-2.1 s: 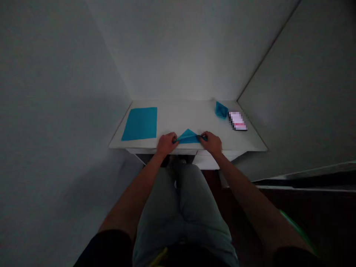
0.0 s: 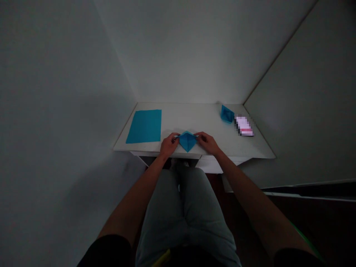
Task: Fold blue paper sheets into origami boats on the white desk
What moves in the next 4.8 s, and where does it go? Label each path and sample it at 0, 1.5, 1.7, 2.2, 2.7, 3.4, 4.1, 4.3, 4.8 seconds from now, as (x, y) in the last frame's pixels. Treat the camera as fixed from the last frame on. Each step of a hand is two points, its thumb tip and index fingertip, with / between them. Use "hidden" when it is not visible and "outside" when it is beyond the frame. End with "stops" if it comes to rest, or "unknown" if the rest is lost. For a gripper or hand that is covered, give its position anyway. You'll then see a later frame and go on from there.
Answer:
blue origami paper boat: (187, 141) (191, 135) (192, 136) (193, 136) (192, 137) (192, 136) (191, 133) (192, 135) (189, 128)
left hand: (178, 139)/(180, 136) (183, 139)/(184, 136) (184, 140)/(185, 137) (184, 139)/(187, 136) (184, 134)/(183, 135) (184, 135)/(185, 133) (184, 132)/(184, 128) (186, 134)/(184, 131) (183, 132)/(181, 132)
right hand: (197, 138)/(194, 136) (198, 139)/(196, 136) (200, 139)/(199, 137) (201, 139)/(199, 137) (199, 135)/(200, 136) (199, 132)/(196, 133) (201, 131)/(199, 128) (198, 133)/(198, 130) (195, 133)/(198, 137)

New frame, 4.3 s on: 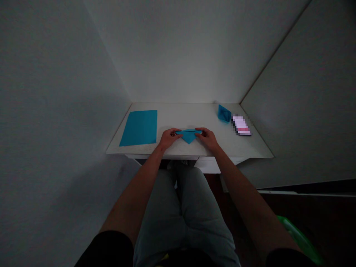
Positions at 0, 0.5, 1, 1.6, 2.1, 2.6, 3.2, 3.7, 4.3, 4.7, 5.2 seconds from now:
blue origami paper boat: (189, 135) (185, 128) (189, 134) (191, 133) (191, 131) (189, 136) (192, 132) (190, 127) (190, 127) (186, 130) (188, 133)
left hand: (182, 135)/(181, 131) (180, 133)/(177, 132) (191, 140)/(187, 134) (188, 139)/(187, 126) (186, 135)/(185, 134) (185, 132)/(186, 135) (186, 131)/(185, 132) (179, 125)/(176, 130) (186, 131)/(182, 128) (186, 133)/(183, 128) (184, 130)/(180, 134)
right hand: (195, 134)/(195, 130) (192, 133)/(195, 138) (190, 136)/(191, 134) (192, 137)/(191, 129) (197, 134)/(194, 134) (194, 132)/(194, 134) (197, 129)/(198, 132) (202, 126)/(203, 129) (198, 128)/(200, 132) (197, 130)/(199, 133) (196, 130)/(196, 133)

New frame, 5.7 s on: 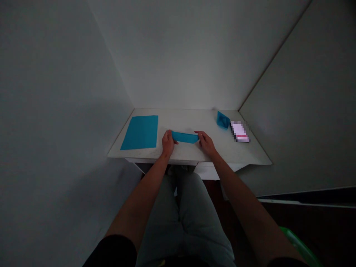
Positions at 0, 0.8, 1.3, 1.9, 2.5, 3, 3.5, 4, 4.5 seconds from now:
blue origami paper boat: (185, 137) (208, 123) (216, 123) stops
blue paper sheet: (141, 132) (141, 132) (141, 132) (141, 132) (168, 139) (182, 144) (187, 135) (182, 140) (191, 131)
left hand: (170, 128)/(173, 135) (170, 130)/(173, 132) (171, 132)/(175, 133) (171, 135)/(170, 134) (182, 164)/(178, 149) (189, 156)/(192, 157) (185, 142)/(182, 131) (175, 151)/(162, 130) (177, 140)/(177, 143)
right hand: (198, 133)/(194, 133) (210, 133)/(207, 129) (210, 134)/(210, 131) (209, 135)/(211, 128) (207, 135)/(207, 132) (197, 165)/(194, 149) (200, 141)/(200, 139) (195, 150)/(197, 149) (199, 146)/(199, 143)

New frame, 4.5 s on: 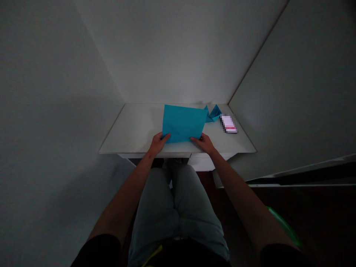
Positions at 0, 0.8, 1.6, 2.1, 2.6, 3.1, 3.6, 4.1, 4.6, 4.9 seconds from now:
blue paper sheet: (183, 124) (182, 139) stops
left hand: (171, 134)/(170, 136) (168, 132)/(167, 127) (171, 137)/(169, 130) (169, 135)/(168, 131) (181, 148)/(182, 137) (182, 152)/(181, 139) (180, 145)/(179, 139) (173, 139)/(176, 134) (177, 140)/(169, 135) (174, 138)/(172, 137)
right hand: (191, 138)/(192, 136) (196, 135)/(195, 130) (193, 138)/(196, 127) (193, 137)/(192, 134) (187, 141)/(186, 140) (185, 152)/(184, 137) (184, 149)/(186, 134) (190, 139)/(188, 133) (187, 141)/(192, 136) (191, 138)/(192, 137)

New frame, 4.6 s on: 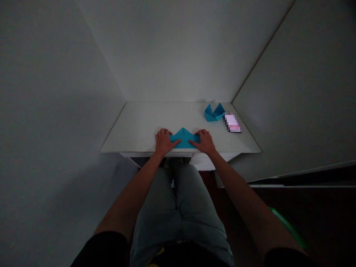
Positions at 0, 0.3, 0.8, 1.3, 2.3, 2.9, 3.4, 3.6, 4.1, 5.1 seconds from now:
blue paper sheet: (184, 139) (184, 139) (181, 136) (182, 133) (184, 138) (185, 133) (184, 129) (183, 129) (184, 135) (185, 139)
left hand: (178, 139)/(171, 134) (176, 137)/(173, 136) (170, 132)/(169, 132) (173, 137)/(169, 127) (171, 136)/(172, 133) (169, 135)/(173, 132) (169, 128)/(170, 131) (168, 128)/(169, 131) (171, 133)/(169, 130) (170, 134)/(172, 132)
right hand: (189, 140)/(194, 135) (193, 137)/(195, 136) (192, 136)/(196, 137) (197, 134)/(200, 134) (198, 136)/(196, 134) (200, 135)/(196, 132) (197, 133)/(194, 130) (198, 132)/(194, 130) (196, 133)/(194, 132) (200, 134)/(197, 132)

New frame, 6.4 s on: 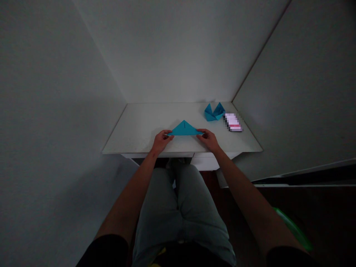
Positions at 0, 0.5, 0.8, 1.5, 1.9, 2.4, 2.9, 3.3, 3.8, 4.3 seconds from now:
blue paper sheet: (185, 130) (185, 130) (184, 130) (184, 133) (185, 133) (182, 135) (183, 137) stops
left hand: (174, 136)/(171, 132) (173, 136)/(172, 131) (172, 135)/(171, 132) (173, 138)/(172, 137) (174, 138)/(174, 135) (180, 143)/(174, 128) (178, 141)/(176, 129) (176, 141)/(180, 137) (177, 140)/(178, 139) (175, 139)/(179, 133)
right hand: (196, 135)/(196, 131) (196, 135)/(195, 130) (196, 135)/(195, 131) (195, 135)/(193, 132) (192, 138)/(194, 128) (191, 139)/(189, 131) (189, 143)/(190, 130) (192, 141)/(188, 135) (192, 139)/(191, 138) (194, 139)/(190, 131)

